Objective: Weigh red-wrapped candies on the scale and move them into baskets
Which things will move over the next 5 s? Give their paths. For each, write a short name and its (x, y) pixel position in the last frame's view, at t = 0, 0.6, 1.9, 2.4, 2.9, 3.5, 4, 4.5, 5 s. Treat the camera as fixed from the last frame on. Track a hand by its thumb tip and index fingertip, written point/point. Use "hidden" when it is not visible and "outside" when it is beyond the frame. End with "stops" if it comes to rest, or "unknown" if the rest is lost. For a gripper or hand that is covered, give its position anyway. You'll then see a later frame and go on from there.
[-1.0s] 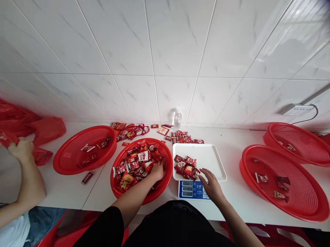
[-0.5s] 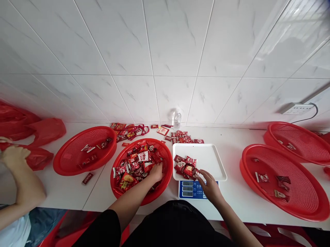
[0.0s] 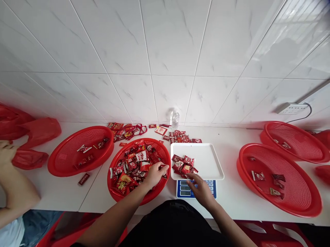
small red and white candy: (162, 168) (180, 184) (179, 185) (168, 177) (154, 170) (154, 177) hidden hidden hidden
left hand: (168, 166)/(166, 170) (182, 178)/(178, 185) (180, 184)/(179, 187) (170, 173)/(168, 173) (156, 170)/(155, 172) (155, 179)/(156, 176) (160, 169)/(160, 166) unknown
right hand: (188, 180)/(186, 175) (182, 186)/(183, 193) (180, 188)/(181, 194) (183, 189)/(185, 195) (183, 190)/(184, 195) (183, 192)/(184, 196) (183, 191)/(182, 193) stops

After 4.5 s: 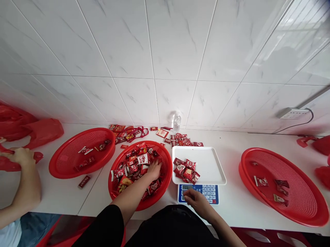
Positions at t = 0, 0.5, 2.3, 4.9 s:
white and red snack packet: (143, 159) (143, 159) (143, 159) (165, 181)

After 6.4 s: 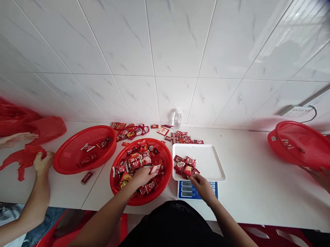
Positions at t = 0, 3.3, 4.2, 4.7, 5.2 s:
dark red candy packet: hidden (180, 157) (186, 169) (190, 177) (188, 180)
left hand: (157, 172)/(152, 176) (156, 159)/(154, 149) (149, 167)/(155, 164) (163, 164)/(161, 157) unknown
right hand: (190, 178)/(190, 181) (214, 165)/(217, 158) (188, 172)/(185, 170) (194, 175)/(191, 175) (193, 178)/(190, 177)

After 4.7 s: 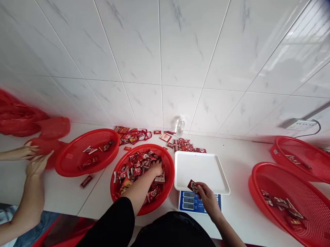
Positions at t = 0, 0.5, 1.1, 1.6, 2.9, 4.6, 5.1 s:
white and red snack packet: (160, 177) (160, 177) (160, 177) hidden (164, 181) (196, 180) (196, 180)
dark red candy packet: (193, 187) (192, 190) (189, 190) (190, 192) (191, 182) (189, 171) (189, 171)
right hand: (199, 185)/(195, 185) (197, 188)/(194, 187) (194, 189)/(190, 188) (195, 190)/(191, 190) (195, 186)/(195, 177) (192, 191)/(191, 184) (191, 193)/(188, 188)

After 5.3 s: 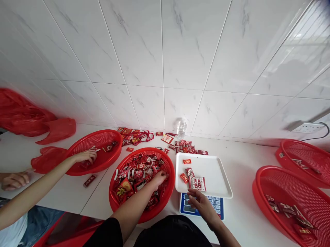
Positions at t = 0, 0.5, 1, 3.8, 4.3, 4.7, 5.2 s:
white and red snack packet: (197, 183) (197, 183) (197, 183) (197, 183) (197, 183) (197, 183) (194, 177)
right hand: (191, 195)/(188, 190) (194, 193)/(191, 189) (200, 190)/(198, 185) unknown

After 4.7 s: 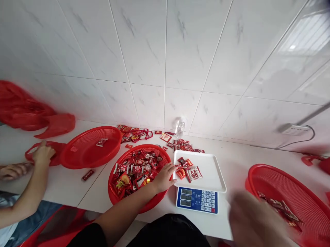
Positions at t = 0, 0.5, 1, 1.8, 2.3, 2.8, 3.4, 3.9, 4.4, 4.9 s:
white and red snack packet: (194, 174) (191, 172) (190, 170) (189, 167) hidden hidden hidden hidden hidden hidden
small orange-red candy: (181, 161) (181, 161) (181, 161) (181, 161) (188, 157) (184, 167) hidden hidden hidden hidden
handful of red candies: (183, 169) (184, 168) (186, 167) (186, 170) (179, 166) (179, 174) (120, 156) (103, 145) stops
left hand: (176, 180)/(179, 167) (183, 181)/(187, 158) (184, 177)/(186, 159) (191, 175)/(191, 162) (184, 165)/(182, 165) (180, 173)/(181, 173) (124, 156)/(124, 154) (102, 140)/(106, 139) (159, 183)/(160, 175) (155, 174)/(154, 166)

